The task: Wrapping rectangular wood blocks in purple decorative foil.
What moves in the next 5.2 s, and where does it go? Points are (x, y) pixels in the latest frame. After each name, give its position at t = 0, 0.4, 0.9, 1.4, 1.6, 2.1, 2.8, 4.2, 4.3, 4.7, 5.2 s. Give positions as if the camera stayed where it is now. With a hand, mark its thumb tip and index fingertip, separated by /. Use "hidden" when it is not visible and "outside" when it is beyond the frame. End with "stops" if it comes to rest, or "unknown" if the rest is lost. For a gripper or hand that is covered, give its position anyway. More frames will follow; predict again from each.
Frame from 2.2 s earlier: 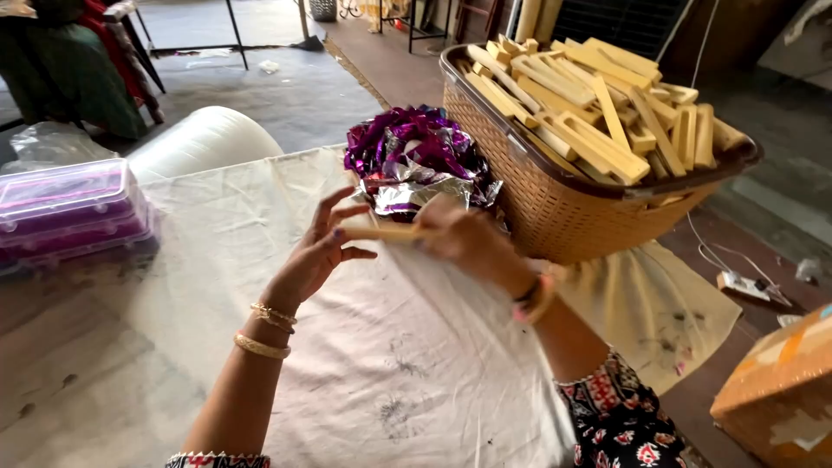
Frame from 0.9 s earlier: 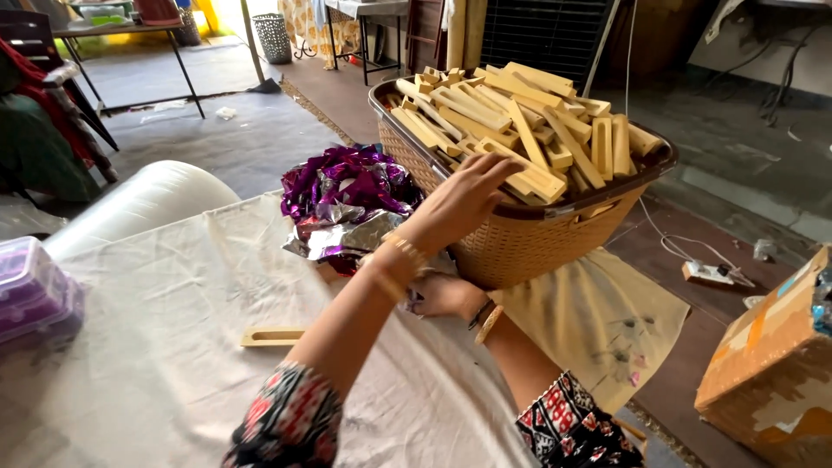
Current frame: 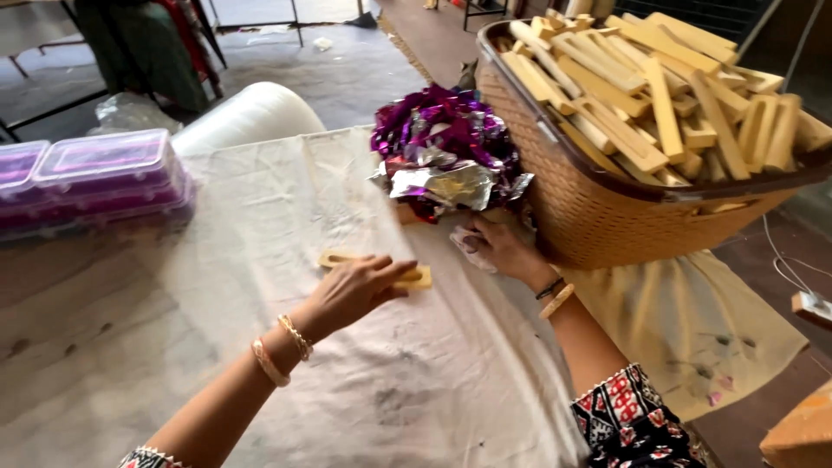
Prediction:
slotted wood block: (351, 261) (351, 261) (351, 261) (351, 261) (351, 261) (351, 261) (366, 268) (346, 268) (344, 272) (335, 270) (343, 277)
slotted wood block: (394, 277) (362, 301) (360, 302) (360, 265) (378, 254) (363, 282) (357, 309) stops
small pale wiping cloth: (471, 246) (367, 263) (368, 294) (395, 214) (325, 298) (435, 224) (432, 275) (413, 249) (380, 255) (382, 263) (441, 274)
left hand: (404, 292)/(415, 259) (349, 317)/(349, 278) (351, 316)/(350, 272) (346, 270)/(364, 269) (342, 268)/(357, 268) (341, 275)/(357, 275) (348, 282)/(345, 264) (349, 283)/(349, 260) (353, 285)/(355, 266) (335, 272)/(336, 263) (330, 274)/(327, 264)
right hand: (466, 241)/(468, 223) (368, 271)/(364, 262) (377, 303)/(378, 296) (401, 222)/(403, 221) (332, 316)/(328, 290) (424, 205)/(428, 198) (429, 266)/(426, 269) (403, 244)/(403, 241) (396, 248)/(391, 236) (393, 275)/(375, 254) (449, 270)/(433, 247)

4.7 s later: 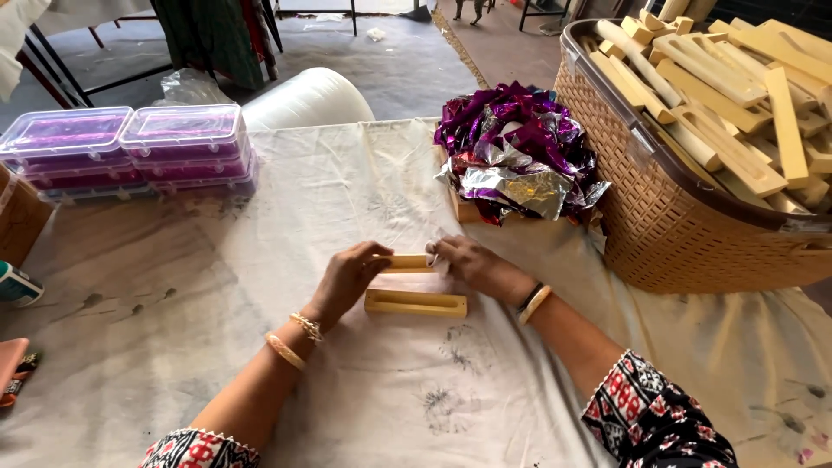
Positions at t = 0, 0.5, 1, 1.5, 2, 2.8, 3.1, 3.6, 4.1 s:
slotted wood block: (408, 263) (412, 270) (420, 293) (417, 288) (379, 245) (365, 251) stops
slotted wood block: (416, 304) (416, 304) (416, 304) (417, 304) (380, 255) (366, 263) stops
slotted wood block: hidden hidden hidden hidden hidden (706, 75) (706, 75) (695, 64) (688, 124)
small pale wiping cloth: (437, 259) (490, 276) (494, 247) (494, 247) (481, 261) (484, 271) (485, 267) stops
left hand: (388, 264)/(390, 255) (381, 265)/(379, 255) (396, 290)/(394, 281) (389, 311)/(386, 286) (359, 269)/(348, 249) (390, 232)/(382, 208) (579, 140)/(580, 125) (657, 88)/(702, 74) (663, 150)/(715, 81)
right hand: (444, 272)/(428, 249) (498, 273)/(482, 247) (446, 310)/(449, 283) (450, 313)/(445, 285) (474, 281)/(467, 239) (464, 283)/(458, 248) (462, 278)/(457, 249) (483, 256)/(478, 247) (463, 268)/(456, 250)

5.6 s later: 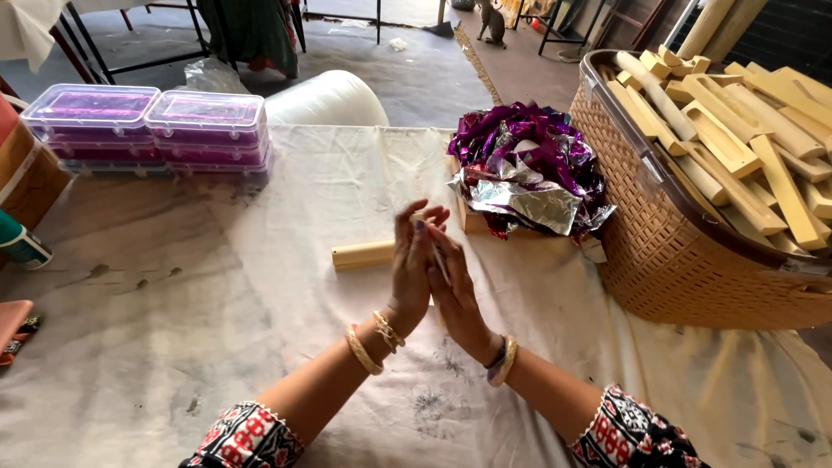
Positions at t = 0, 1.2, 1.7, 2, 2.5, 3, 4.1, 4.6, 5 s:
slotted wood block: (430, 260) (433, 240) (434, 259) (455, 276) (438, 279) (416, 292) stops
slotted wood block: (789, 190) (789, 190) (789, 190) (789, 190) (789, 190) (789, 190) (762, 210) (802, 270) (450, 256)
small pale wiping cloth: (439, 260) (496, 265) (445, 256) (458, 258) hidden hidden hidden hidden (479, 284)
left hand: (422, 226)/(430, 204) (416, 211)/(412, 214) (430, 217)/(427, 225) (448, 222)/(429, 224) (424, 297)/(411, 274) (559, 266)/(555, 253) (767, 210)/(814, 211) (764, 282)/outside (455, 261)/(459, 237)
right hand: (434, 267)/(435, 234) (435, 260)/(443, 222) (421, 271)/(434, 240) (432, 265)/(442, 253) (465, 252)/(487, 266) (464, 268)/(463, 253) (500, 301)/(500, 286) (462, 288)/(461, 274) (481, 291)/(477, 278)

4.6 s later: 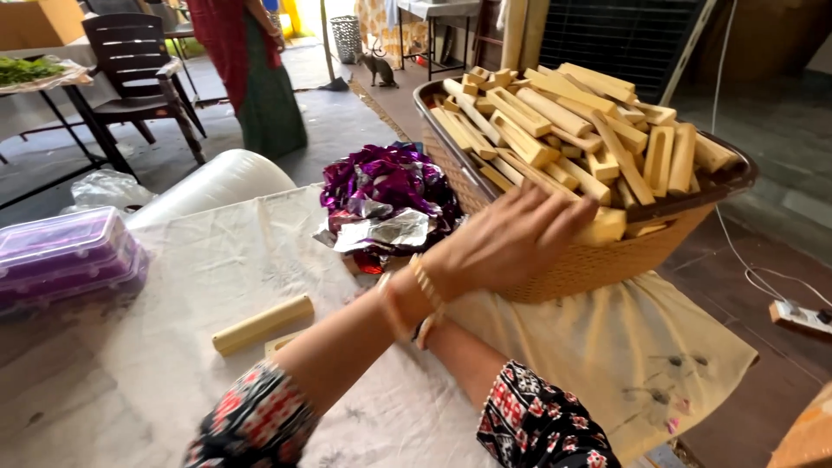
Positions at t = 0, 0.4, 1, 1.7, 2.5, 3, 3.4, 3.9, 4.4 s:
slotted wood block: (582, 218) (334, 291) (306, 326) (318, 326) (288, 295) (332, 358) (334, 341) (298, 305) (304, 288)
small pale wiping cloth: hidden (397, 304) (382, 291) (356, 269) (339, 312) (346, 285) (382, 294) (365, 280) (398, 249)
left hand: (561, 237)/(592, 191) (337, 294)/(336, 271) (298, 283)/(311, 285) (300, 281)/(335, 280) (280, 267)/(281, 266) (315, 297)/(337, 289) (327, 294)/(349, 291) (295, 283)/(284, 275) (293, 272)/(266, 261)
right hand: (374, 315)/(371, 302) (394, 311)/(389, 301) (305, 331)/(295, 314) (310, 320)/(301, 304) (304, 374)/(288, 364) (300, 333)/(282, 303) (345, 275)/(339, 278) (341, 316)/(333, 292) (394, 245)/(406, 240)

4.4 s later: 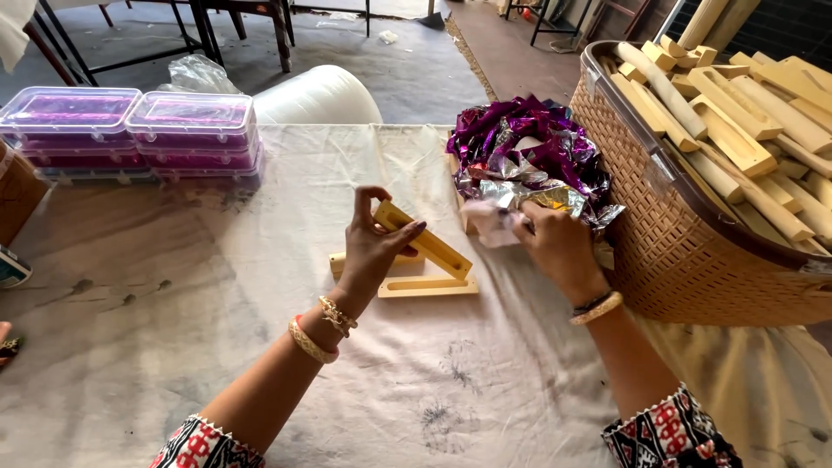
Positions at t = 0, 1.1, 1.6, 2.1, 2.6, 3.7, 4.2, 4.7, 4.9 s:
slotted wood block: (341, 263) (341, 263) (390, 247) (389, 247) (392, 247) stops
slotted wood block: (341, 274) (341, 274) (393, 260) (391, 259) (395, 257) stops
slotted wood block: (426, 286) (426, 286) (421, 286) (463, 270) (475, 250) (483, 253) stops
slotted wood block: (422, 241) (425, 271) (419, 277) (463, 261) (478, 241) (499, 246) stops
small pale wiping cloth: (493, 221) (536, 255) stops
left hand: (420, 221)/(394, 202) (394, 249)/(391, 256) (377, 260)/(369, 241) (369, 268)/(367, 243) (369, 272)/(376, 241) (513, 230)/(531, 221) (506, 162)/(519, 140) (531, 177)/(512, 145) (511, 176)/(505, 156)
right hand: (513, 219)/(524, 217) (465, 261)/(456, 259) (447, 292)/(441, 266) (491, 279)/(495, 261) (498, 270)/(500, 241) (541, 185)/(531, 163) (552, 146)/(552, 145) (543, 153)/(537, 128) (515, 165)/(519, 136)

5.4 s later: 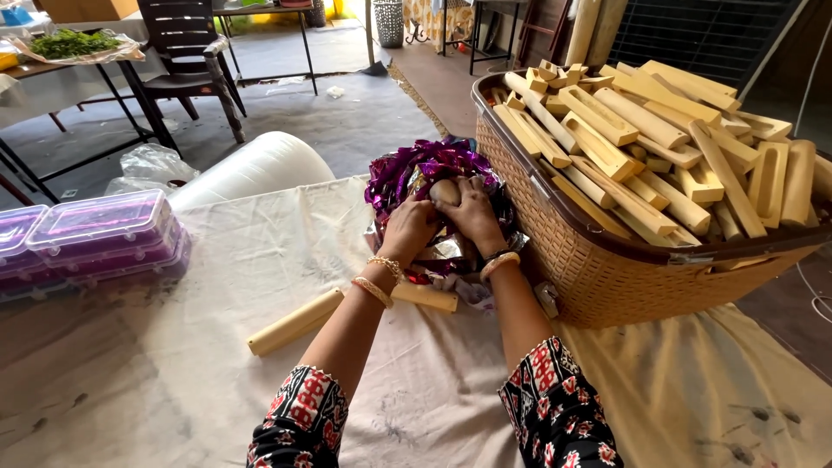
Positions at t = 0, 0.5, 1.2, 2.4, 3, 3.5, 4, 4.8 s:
purple and silver foil sheet: (419, 208) (411, 199) (294, 297) (302, 336) (319, 337) (302, 350) (302, 355) (297, 354)
left hand: (438, 220)/(430, 214) (391, 204)/(385, 206) (283, 281)/(294, 261) (284, 321)/(288, 306) (280, 341)/(290, 327) (261, 384)/(276, 344) (266, 372)/(277, 348) (239, 340)/(255, 311)
right hand: (433, 203)/(463, 174) (437, 193)/(465, 175) (328, 283)/(323, 228) (341, 379)/(341, 366) (323, 308)/(318, 300) (334, 311)/(335, 305) (338, 306)/(335, 309) (333, 356)/(304, 294)

